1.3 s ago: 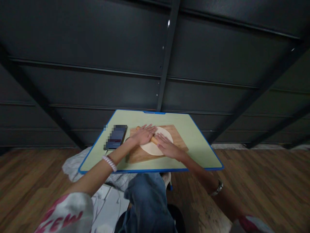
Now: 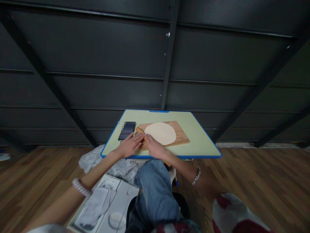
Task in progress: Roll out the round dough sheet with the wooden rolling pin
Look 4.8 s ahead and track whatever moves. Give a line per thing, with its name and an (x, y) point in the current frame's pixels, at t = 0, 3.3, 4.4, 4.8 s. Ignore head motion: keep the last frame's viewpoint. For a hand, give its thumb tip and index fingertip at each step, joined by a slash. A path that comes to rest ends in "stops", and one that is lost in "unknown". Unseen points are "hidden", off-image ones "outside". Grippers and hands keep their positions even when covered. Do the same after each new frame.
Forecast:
wooden rolling pin: (149, 141) (155, 130) (167, 129) (166, 132)
left hand: (141, 143)/(146, 136) (156, 122)/(159, 123) (169, 119)/(167, 118) (160, 125)/(159, 123)
right hand: (150, 147)/(144, 135) (148, 136)/(147, 128) (168, 127)/(170, 122) (163, 137)/(163, 128)

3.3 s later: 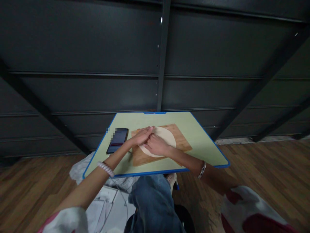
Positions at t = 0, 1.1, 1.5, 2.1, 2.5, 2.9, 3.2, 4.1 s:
wooden rolling pin: (151, 138) (165, 134) (164, 138) (160, 146) (157, 145) (151, 142) (144, 145) (153, 146)
left hand: (152, 128)/(155, 128) (166, 122)/(164, 120) (157, 130)/(155, 127) (145, 151)/(150, 144) (148, 163)/(150, 149) (154, 167)/(154, 153) (151, 168)/(150, 151) (173, 169)/(177, 157)
right hand: (143, 146)/(142, 135) (166, 133)/(168, 126) (161, 147)/(160, 135) (171, 148)/(164, 142) (165, 138)/(161, 135) (147, 136)/(142, 130) (135, 138)/(129, 134) (145, 137)/(139, 130)

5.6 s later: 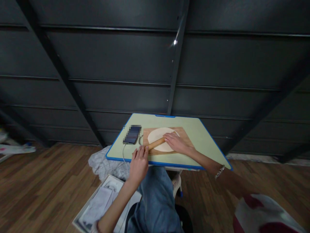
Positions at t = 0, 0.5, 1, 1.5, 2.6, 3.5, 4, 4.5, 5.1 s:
wooden rolling pin: (156, 144) (150, 137) (147, 132) (152, 136) (159, 144) (163, 144) (162, 132) (162, 133) (165, 147)
left hand: (144, 158)/(148, 148) (154, 133)/(147, 127) (150, 122)/(145, 120) (156, 135)/(154, 130) (152, 146)/(150, 144) (164, 146)/(161, 136) (158, 120)/(156, 121) (158, 126)/(154, 123) (157, 162)/(154, 149)
right hand: (166, 140)/(163, 138) (159, 131)/(158, 126) (154, 119)/(155, 117) (161, 129)/(160, 127) (182, 146)/(175, 142) (174, 145)/(178, 137) (171, 120)/(172, 120) (170, 124)/(172, 121) (178, 159)/(175, 147)

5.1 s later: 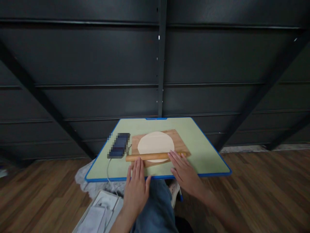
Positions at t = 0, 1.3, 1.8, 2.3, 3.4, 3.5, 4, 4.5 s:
wooden rolling pin: (156, 156) (154, 139) (157, 151) (154, 137) (155, 142) (156, 144) (156, 143) (155, 135)
left hand: (149, 175)/(144, 160) (149, 136)/(147, 131) (152, 164)/(148, 151) (152, 132)/(152, 133) (157, 148)/(156, 138) (158, 156)/(157, 144) (161, 154)/(156, 142) (156, 130)/(154, 127)
right hand: (172, 168)/(168, 155) (160, 132)/(162, 128) (168, 161)/(167, 148) (159, 128)/(162, 125) (160, 142)/(160, 134) (162, 149)/(161, 139) (161, 150)/(162, 139) (156, 128)/(159, 125)

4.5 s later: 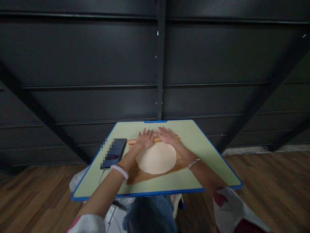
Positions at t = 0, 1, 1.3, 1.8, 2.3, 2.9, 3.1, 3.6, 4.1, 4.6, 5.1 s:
wooden rolling pin: (155, 140) (155, 150) (155, 153) (155, 148) (159, 145) (158, 149) (156, 148) (153, 151) (152, 156) (148, 158) (144, 162)
left hand: (155, 135)/(153, 131) (156, 157)/(153, 146) (155, 169)/(154, 153) (153, 166)/(154, 149) (150, 149)/(151, 139) (150, 145)/(152, 141) (150, 147)/(152, 141) (150, 148)/(152, 143) (146, 153)/(147, 153) (145, 160)/(143, 159) (150, 163)/(150, 151)
right hand: (156, 132)/(159, 129) (159, 154)/(155, 146) (162, 160)/(157, 150) (170, 151)/(163, 146) (169, 146)/(164, 142) (172, 155)/(166, 149) (170, 153)/(168, 144) (165, 169)/(165, 156) (170, 170)/(160, 160) (166, 163)/(162, 158) (163, 162)/(160, 151)

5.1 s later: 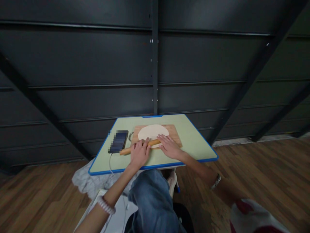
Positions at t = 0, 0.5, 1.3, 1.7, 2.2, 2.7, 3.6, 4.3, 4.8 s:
wooden rolling pin: (145, 146) (141, 139) (145, 141) (148, 145) (145, 138) (143, 133) (144, 132) (145, 137) (145, 139)
left hand: (150, 146)/(149, 138) (145, 130)/(139, 128) (149, 137)/(143, 131) (158, 149)/(156, 139) (151, 132)/(148, 132) (149, 122)/(145, 127) (150, 124)/(146, 128) (151, 134)/(149, 134) (154, 153)/(155, 141)
right hand: (160, 145)/(157, 137) (150, 127)/(149, 125) (154, 131)/(152, 128) (165, 141)/(163, 136) (156, 131)/(157, 128) unknown

